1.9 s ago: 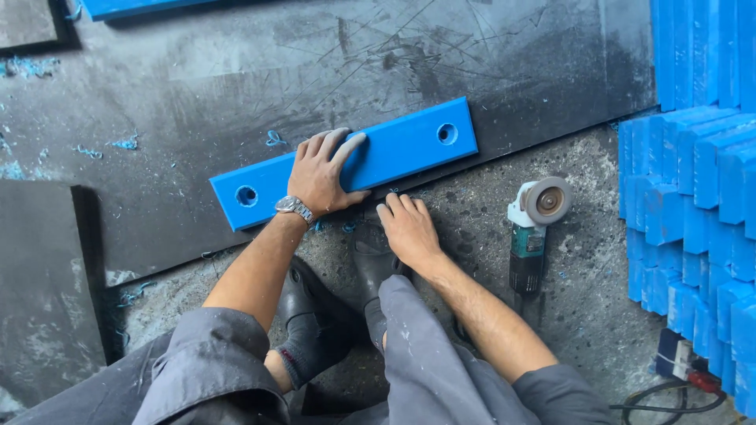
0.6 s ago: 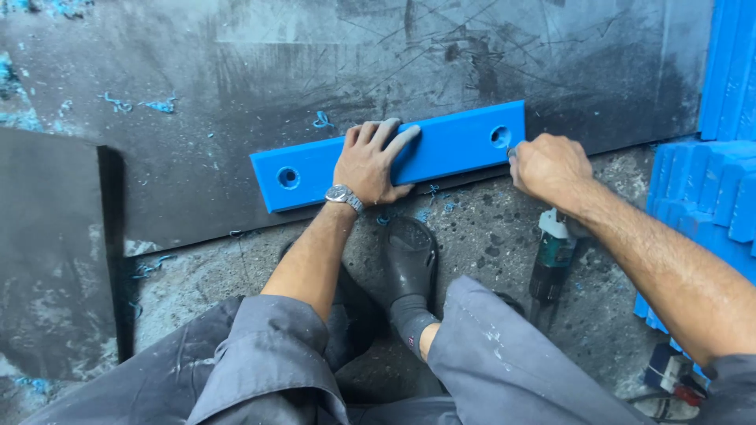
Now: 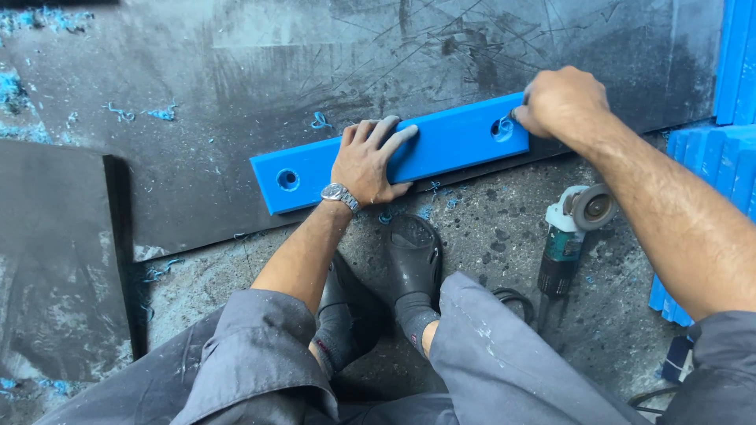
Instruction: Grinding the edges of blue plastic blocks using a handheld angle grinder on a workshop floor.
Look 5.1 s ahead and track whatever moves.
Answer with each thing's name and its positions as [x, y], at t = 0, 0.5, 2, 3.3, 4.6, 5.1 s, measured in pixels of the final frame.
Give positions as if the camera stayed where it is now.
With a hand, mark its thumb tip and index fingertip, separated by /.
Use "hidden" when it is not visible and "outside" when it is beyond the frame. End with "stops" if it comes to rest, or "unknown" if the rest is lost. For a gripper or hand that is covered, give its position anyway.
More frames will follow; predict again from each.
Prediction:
blue plastic block with two holes: [391, 152] [399, 158] [523, 102] [527, 91] [550, 92] [502, 129]
small hand deburring tool: [517, 113] [603, 127] [450, 140] [435, 122] [481, 220] [506, 181]
left hand: [405, 187]/[415, 127] [311, 220]/[313, 152] [423, 170]/[400, 101] [422, 169]/[398, 101] [445, 173]/[435, 145] [397, 210]/[414, 145]
right hand: [517, 120]/[529, 110] [597, 127]/[603, 122] [448, 147]/[464, 148] [438, 130]/[448, 124] [469, 220]/[465, 232] [507, 170]/[489, 174]

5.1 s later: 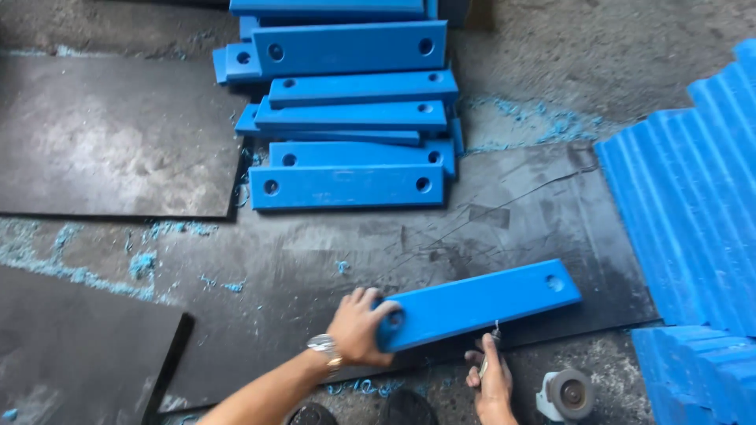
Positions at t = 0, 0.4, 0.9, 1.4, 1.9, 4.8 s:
blue plastic block with two holes: [475, 305] [360, 334] [366, 87] [351, 96] stops
small hand deburring tool: [490, 351] [505, 336] [545, 133] [468, 333] [649, 400] hidden
left hand: [385, 361]/[397, 308] [247, 407]/[268, 351] [205, 126]/[184, 106] [388, 313]/[386, 307] [442, 371]/[439, 364] unknown
right hand: [487, 339]/[476, 345] [486, 319]/[489, 331] [529, 118]/[522, 127] [451, 341]/[451, 337] [588, 369]/[595, 371] [565, 378]/[560, 369]

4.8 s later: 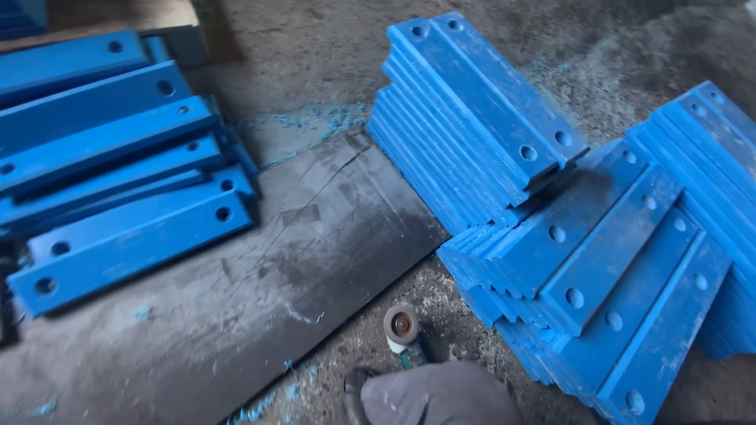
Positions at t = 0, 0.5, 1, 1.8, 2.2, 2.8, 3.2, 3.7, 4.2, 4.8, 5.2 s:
small hand deburring tool: hidden hidden [483, 341] [477, 334] [339, 381] [329, 374] [312, 390] stops
blue plastic block with two holes: [470, 100] [470, 100] [470, 100] [470, 100] [470, 100] [470, 100] [470, 100] [433, 87] [434, 103] [149, 384] [198, 361]
teal and grey angle grinder: [406, 345] [406, 345] [406, 345] [406, 345] [406, 345] [406, 345] [406, 345] [406, 345] [406, 345] [406, 345] [452, 352]
right hand: [388, 277]/[389, 272] [362, 329]/[365, 319] [477, 346]/[480, 330] [470, 342]/[481, 332] [337, 389]/[339, 374] [330, 386]/[326, 372] [419, 240]/[422, 228] [455, 141]/[484, 96] [444, 149]/[476, 96] [332, 384]/[307, 332] outside

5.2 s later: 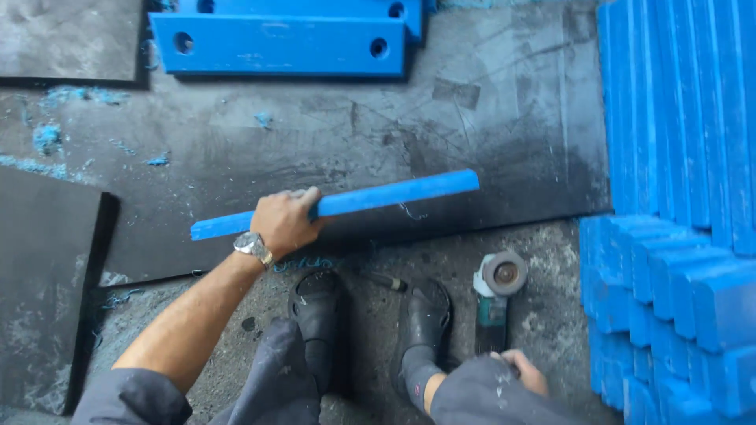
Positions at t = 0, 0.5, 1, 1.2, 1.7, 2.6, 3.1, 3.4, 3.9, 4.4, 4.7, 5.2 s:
blue plastic block with two holes: [335, 205] [348, 180] [356, 178] [377, 218] [373, 192] [360, 199] [359, 198] [355, 198] [363, 197] [386, 191] [420, 191] [419, 189]
teal and grey angle grinder: [494, 306] [491, 297] [527, 264] [601, 256] [570, 255] [521, 240] [435, 245] [491, 238] [430, 251] [533, 246] [527, 245] [433, 251]
left hand: [330, 221]/[313, 206] [335, 196]/[327, 175] [339, 199]/[328, 181] [356, 232]/[349, 214] [350, 214]/[340, 197] [337, 218]/[334, 198] [333, 215]/[334, 196] [332, 216]/[332, 197] [305, 220]/[301, 202] [313, 226]/[314, 205] [340, 231]/[342, 210] [331, 233]/[336, 206]
right hand: [497, 389]/[497, 392] [462, 357]/[484, 350] [501, 302]/[503, 287] [546, 309]/[548, 268] [543, 273]/[550, 260] [497, 259]/[513, 242] [425, 271]/[451, 235] [462, 263]/[484, 240] [419, 281]/[439, 238] [516, 267]/[528, 247] [507, 263]/[521, 238] [423, 284]/[440, 243]

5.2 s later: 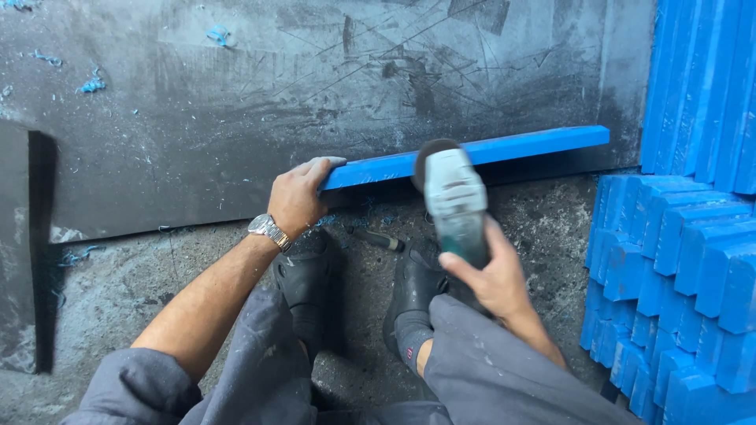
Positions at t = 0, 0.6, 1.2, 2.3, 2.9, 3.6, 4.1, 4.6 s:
teal and grey angle grinder: [457, 222] [448, 229] [411, 219] [420, 225] [371, 223] [374, 223] [368, 223] [467, 219]
left hand: [334, 189]/[342, 158] [328, 188]/[339, 161] [324, 190]/[327, 158] stops
right hand: [443, 258]/[464, 211] [439, 271]/[457, 220] [412, 260]/[425, 204] [419, 269]/[433, 214] [375, 270]/[387, 204] [378, 275]/[386, 209] [375, 270]/[380, 208] [463, 256]/[470, 215]

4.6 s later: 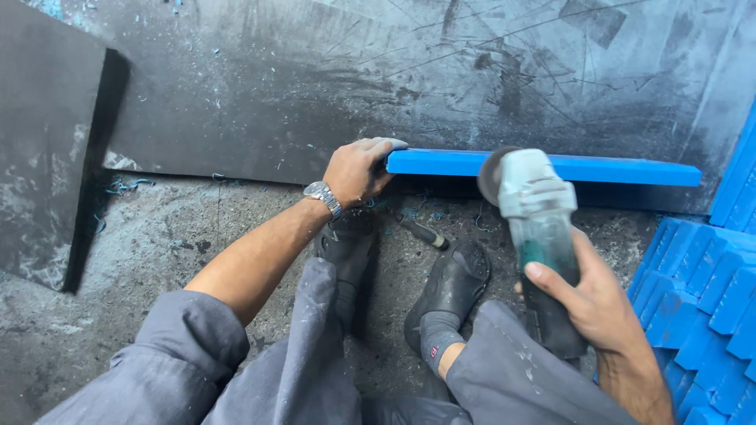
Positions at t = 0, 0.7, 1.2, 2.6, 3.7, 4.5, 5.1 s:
blue plastic block with two holes: [543, 168] [542, 165] [536, 167] [516, 163] [503, 122] outside outside
teal and grey angle grinder: [540, 234] [534, 223] [555, 238] [503, 236] [652, 287] outside outside
left hand: [394, 171]/[404, 145] [395, 171]/[402, 144] [397, 172]/[407, 145] [384, 164]/[402, 139] [411, 110]/[389, 64] outside outside
right hand: [533, 268]/[540, 230] [533, 261]/[525, 229] [545, 269]/[545, 241] [497, 273]/[507, 224] [635, 314]/[626, 277] outside outside

